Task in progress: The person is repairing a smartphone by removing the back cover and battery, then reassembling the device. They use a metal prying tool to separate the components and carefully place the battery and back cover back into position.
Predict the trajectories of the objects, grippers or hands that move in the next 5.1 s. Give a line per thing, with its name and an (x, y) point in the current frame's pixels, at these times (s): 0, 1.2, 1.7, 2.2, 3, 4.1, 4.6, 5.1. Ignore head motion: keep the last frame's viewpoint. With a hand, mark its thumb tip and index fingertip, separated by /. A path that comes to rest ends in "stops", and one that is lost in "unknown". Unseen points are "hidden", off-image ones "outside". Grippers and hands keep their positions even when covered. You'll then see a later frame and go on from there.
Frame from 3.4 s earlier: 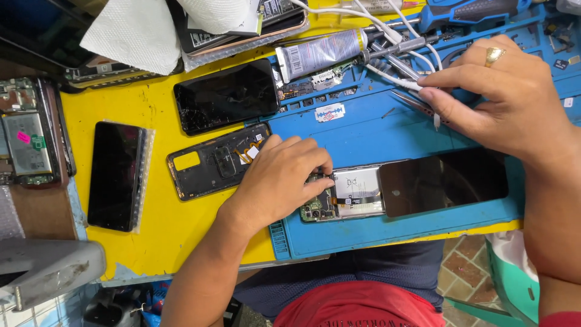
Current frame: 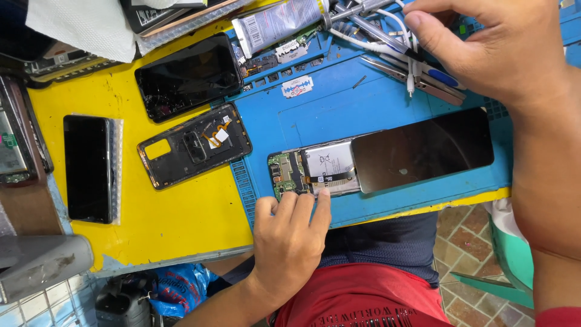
opened phone body with exposed battery: (320, 171) (319, 169) (317, 169) (317, 171) (317, 176) (313, 149) stops
black Tecno screen panel: (422, 150) (422, 150) (422, 150) (422, 150) (443, 134) (398, 142) stops
left hand: (315, 195)/(326, 195) (319, 195)/(326, 195) (319, 193)/(326, 195) (320, 193)/(325, 196) (307, 206)/(293, 145) (325, 189)/(327, 182) (324, 188)/(323, 178) (324, 188)/(322, 180)

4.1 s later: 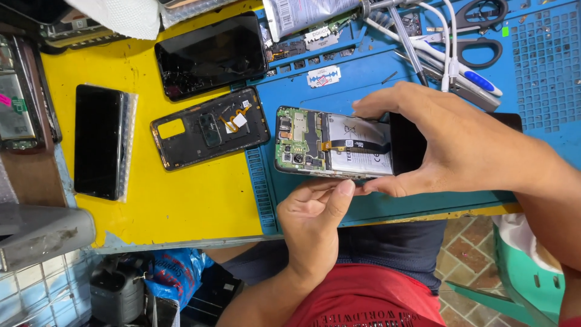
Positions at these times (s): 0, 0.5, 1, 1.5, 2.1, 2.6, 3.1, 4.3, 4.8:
black Tecno screen panel: (427, 145) (427, 145) (431, 145) (441, 146) (478, 137) stops
right hand: (376, 197)/(360, 109) (369, 194)/(359, 113) (369, 191)/(353, 98) (369, 192)/(355, 96) (369, 195)/(354, 102) (370, 192)/(336, 154) (370, 189)/(332, 169) stops

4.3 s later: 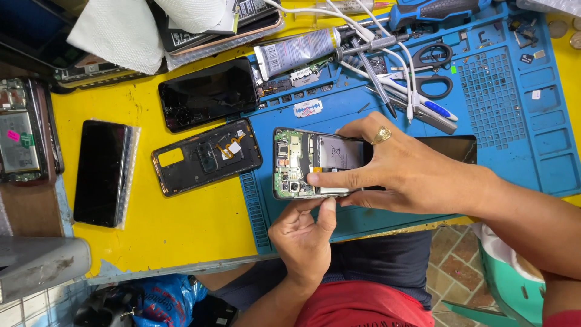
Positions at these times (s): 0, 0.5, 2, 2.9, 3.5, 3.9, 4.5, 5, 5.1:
opened phone body with exposed battery: (327, 163) (326, 162) (313, 186) (317, 179) (319, 179) (319, 179) (320, 180) (332, 174) (334, 173)
black Tecno screen panel: (438, 152) (438, 151) (440, 150) (414, 172) stops
left hand: (331, 203)/(329, 198) (330, 203)/(327, 197) (263, 191)/(294, 189) (256, 214)/(262, 194) outside/(410, 326) unknown
right hand: (348, 201)/(312, 183) (346, 201)/(312, 183) (350, 213)/(308, 136) (390, 98)/(384, 71) (419, 53)/(416, 45) (418, 47)/(417, 48) (407, 72)/(408, 56) (393, 91)/(398, 75) (395, 88)/(397, 74)

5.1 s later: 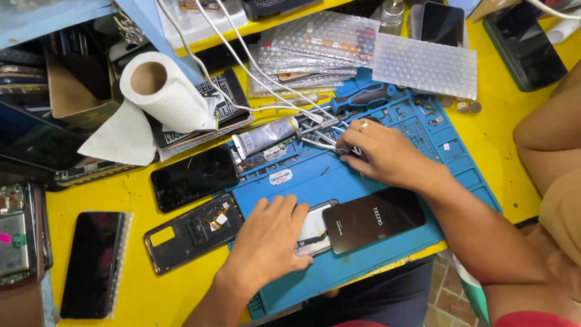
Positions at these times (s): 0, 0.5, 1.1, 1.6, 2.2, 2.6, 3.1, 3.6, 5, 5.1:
opened phone body with exposed battery: (311, 231) (312, 236) (315, 233) (309, 235) (307, 234) (301, 241) stops
left hand: (310, 263)/(301, 221) (304, 268)/(302, 217) (307, 268)/(300, 229) (316, 266)/(307, 220) (315, 261)/(308, 217) (307, 256)/(304, 217) outside/(5, 188) (31, 179)/(24, 168) (42, 161)/(36, 151) (42, 162)/(37, 152)
right hand: (344, 158)/(343, 149) (343, 151)/(342, 145) (348, 138)/(347, 139) (352, 130)/(353, 131) (352, 130)/(353, 132) (355, 128)/(356, 131) (354, 123)/(357, 127) (354, 124)/(356, 126) (351, 126)/(351, 127) (350, 124)/(350, 123)

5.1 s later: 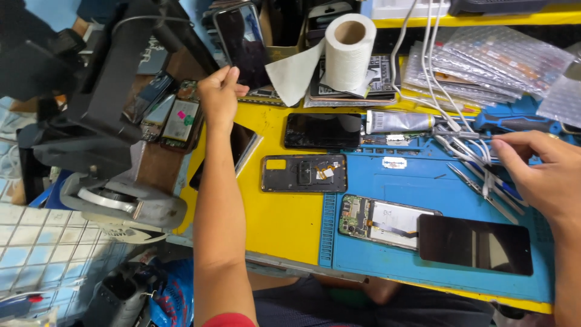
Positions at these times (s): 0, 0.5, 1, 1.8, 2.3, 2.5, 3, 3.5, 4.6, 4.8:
black Tecno screen panel: (474, 244) (474, 244) (474, 244) (474, 244) (474, 244) (474, 244) (458, 241) (458, 241) (464, 237) (464, 237)
large dark glossy phone: (242, 45) (242, 48) (230, 41) (249, 61) hidden hidden hidden hidden hidden hidden
left hand: (234, 69)/(231, 63) (234, 69)/(230, 63) (229, 65)/(229, 65) (225, 77)/(226, 75) unknown
right hand: (498, 138)/(497, 137) (497, 142)/(498, 135) (499, 141)/(499, 142) (475, 173)/(486, 168) (498, 164)/(506, 164) (487, 223)/(484, 186) (470, 262)/(468, 203) (463, 259)/(482, 208) outside/(384, 303) (373, 289)/(374, 260)

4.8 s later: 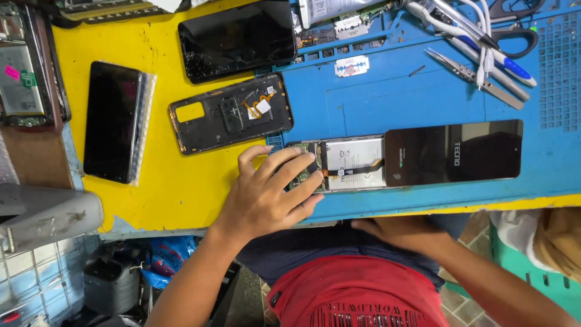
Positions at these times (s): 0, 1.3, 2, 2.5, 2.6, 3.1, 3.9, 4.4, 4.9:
opened phone body with exposed battery: (340, 165) (345, 170) (348, 167) (327, 155) stops
black Tecno screen panel: (453, 153) (453, 153) (453, 153) (453, 153) (462, 156) (464, 152) (332, 184) (354, 169) (431, 150)
white charging cable: (486, 20) (486, 20) outside outside outside (580, 40) (426, 10) (451, 12) (470, 2)
left hand: (323, 191)/(319, 178) (324, 203)/(330, 201) (333, 205)/(327, 199) (432, 197)/(421, 161) (439, 203)/(456, 140) (435, 193)/(444, 123) (358, 211)/(333, 136) (355, 201)/(334, 125) (392, 187)/(391, 126)
right hand: (353, 224)/(350, 190) (369, 221)/(367, 204) (498, 31)/(492, 45) outside outside outside (464, 156)/(448, 145) (447, 154)/(431, 145) (486, 123)/(480, 113)

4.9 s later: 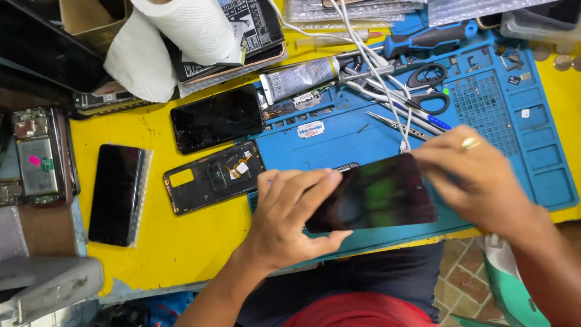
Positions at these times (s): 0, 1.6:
black Tecno screen panel: (372, 194) (340, 189)
white charging cable: (381, 82) (353, 87)
left hand: (349, 228)/(335, 179) (255, 149)/(250, 144)

